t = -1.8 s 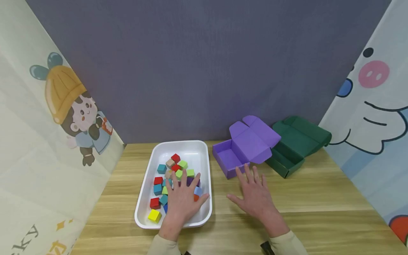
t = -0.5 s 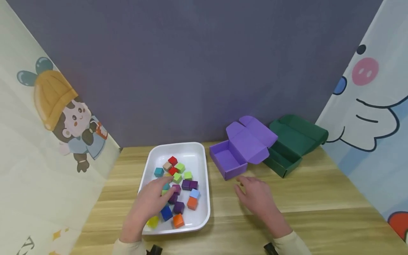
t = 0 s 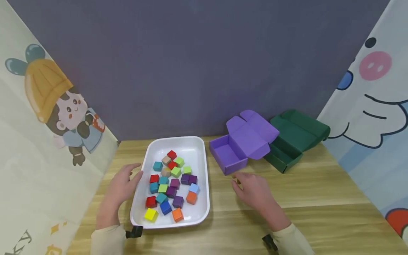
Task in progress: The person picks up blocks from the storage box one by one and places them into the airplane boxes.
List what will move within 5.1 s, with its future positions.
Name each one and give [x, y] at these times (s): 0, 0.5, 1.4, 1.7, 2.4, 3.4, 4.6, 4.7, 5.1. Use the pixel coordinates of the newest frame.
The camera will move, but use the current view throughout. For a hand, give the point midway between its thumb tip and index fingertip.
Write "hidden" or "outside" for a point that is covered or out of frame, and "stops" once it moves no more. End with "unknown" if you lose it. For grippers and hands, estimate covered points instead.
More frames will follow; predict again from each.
red cube block: [154, 178] [154, 178] [154, 178] [154, 178] [154, 178] [151, 179] [162, 165] [164, 164] [175, 155]
left hand: [142, 170] [140, 177] [145, 183] stops
right hand: [235, 182] [221, 178] [202, 178] [186, 175] [149, 181] [150, 183] [162, 170] [165, 169] [176, 161]

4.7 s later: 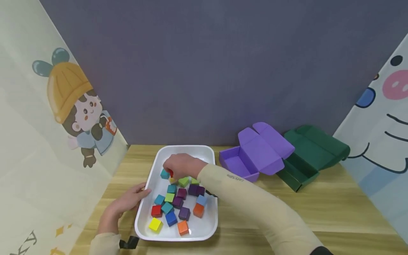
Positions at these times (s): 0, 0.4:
red cube block: [171, 173] [182, 166]
right hand: [171, 179] [182, 172]

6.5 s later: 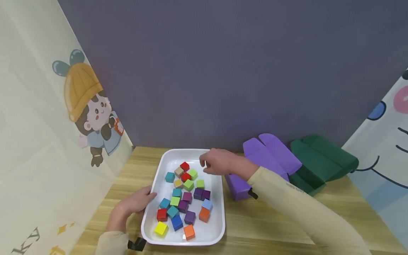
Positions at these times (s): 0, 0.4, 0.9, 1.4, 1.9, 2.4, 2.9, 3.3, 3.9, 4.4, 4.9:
red cube block: [184, 166] [184, 166] [184, 166] [183, 165] [185, 163] [187, 158] [193, 157] [204, 155] [223, 153] [232, 156] [232, 158]
right hand: [204, 172] [189, 166] [182, 167] [184, 168] [185, 167] [187, 161] [193, 160] [205, 158] [224, 155] [234, 158] [235, 160]

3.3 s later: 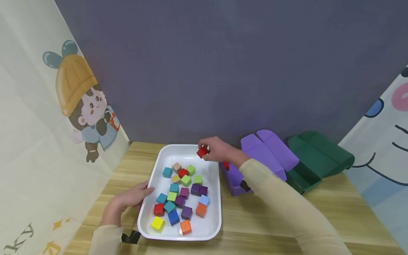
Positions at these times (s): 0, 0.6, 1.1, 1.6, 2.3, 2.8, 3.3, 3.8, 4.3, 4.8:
red cube block: [202, 152] [221, 149] [230, 152] [230, 154] [231, 157] [230, 159] [233, 163] stops
right hand: [203, 155] [222, 151] [231, 154] [233, 157] [234, 163] [234, 163] [239, 163] [240, 163] [241, 163] [242, 168]

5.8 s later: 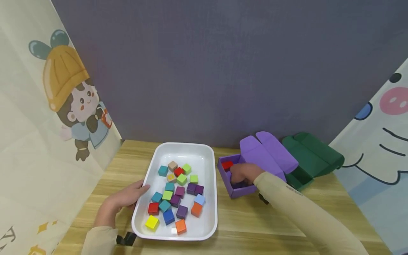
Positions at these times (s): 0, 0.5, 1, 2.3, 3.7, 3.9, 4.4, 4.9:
right hand: [238, 181] [234, 174] [227, 169] [180, 171] [175, 174] [175, 175] [179, 170] [181, 169]

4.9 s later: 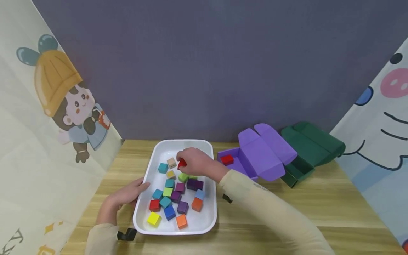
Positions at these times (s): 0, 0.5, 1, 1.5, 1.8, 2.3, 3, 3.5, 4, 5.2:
red cube block: [182, 164] [195, 156] [210, 147] [223, 143] [229, 144] [230, 147] [231, 152] stops
right hand: [179, 167] [193, 158] [208, 149] [223, 144] [231, 144] [233, 149] [236, 153] [236, 153] [236, 154] [239, 160]

